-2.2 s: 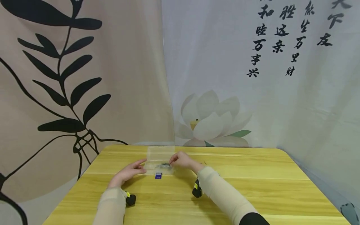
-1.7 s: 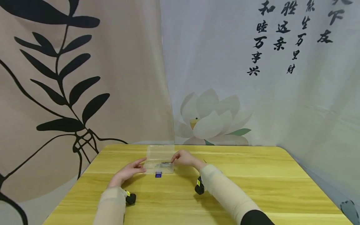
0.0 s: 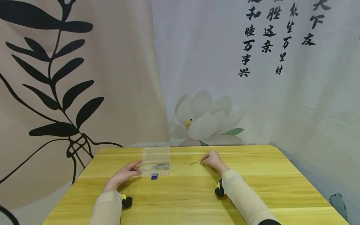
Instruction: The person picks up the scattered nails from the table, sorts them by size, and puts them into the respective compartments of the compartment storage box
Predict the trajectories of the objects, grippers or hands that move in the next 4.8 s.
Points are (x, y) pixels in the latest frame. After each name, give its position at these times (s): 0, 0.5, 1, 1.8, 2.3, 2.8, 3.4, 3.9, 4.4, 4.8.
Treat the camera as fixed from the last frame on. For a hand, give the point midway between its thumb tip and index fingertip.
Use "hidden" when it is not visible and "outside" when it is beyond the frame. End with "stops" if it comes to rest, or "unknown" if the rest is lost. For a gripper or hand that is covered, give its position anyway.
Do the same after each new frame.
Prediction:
small metal nail: (201, 162) (200, 162) (200, 162) (195, 156) (188, 156) (179, 158) (170, 162) (166, 162) (163, 165) hidden
right hand: (197, 162) (197, 162) (197, 160) (191, 155) (184, 155) (176, 158) (167, 162) (162, 161) (160, 165) (167, 160)

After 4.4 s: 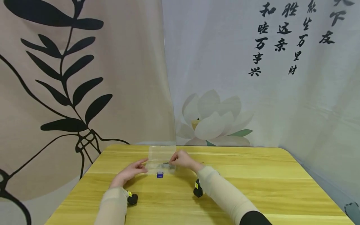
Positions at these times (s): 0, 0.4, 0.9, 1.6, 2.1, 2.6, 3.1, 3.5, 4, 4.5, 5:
small metal nail: (202, 162) (202, 162) (202, 162) (202, 162) (202, 162) (201, 162) (201, 162) (203, 154) (200, 155) (191, 158) (183, 160)
right hand: (166, 163) (174, 159) (194, 155) (200, 159) (199, 161) (199, 161) (199, 160) (200, 154) (197, 155) (189, 158) (181, 160)

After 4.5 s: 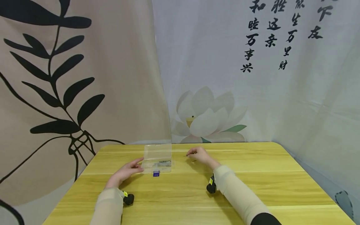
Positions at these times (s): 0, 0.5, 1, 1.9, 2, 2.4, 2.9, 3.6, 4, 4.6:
small metal nail: (187, 156) (179, 158) (171, 161) (170, 162) hidden hidden hidden hidden hidden hidden
right hand: (184, 155) (177, 158) (169, 160) (167, 162) (169, 160) (180, 155) (190, 155) (192, 160) stops

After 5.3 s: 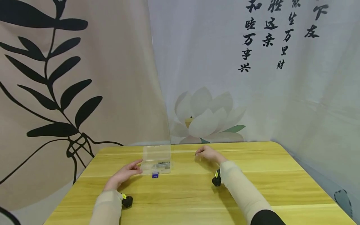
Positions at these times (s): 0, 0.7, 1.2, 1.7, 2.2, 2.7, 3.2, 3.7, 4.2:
small metal nail: (196, 156) (194, 147) (186, 150) (177, 156) (169, 161) (167, 164) (166, 166) hidden hidden
right hand: (193, 155) (190, 147) (183, 149) (174, 156) (166, 161) (164, 164) (163, 167) (169, 164) (181, 161)

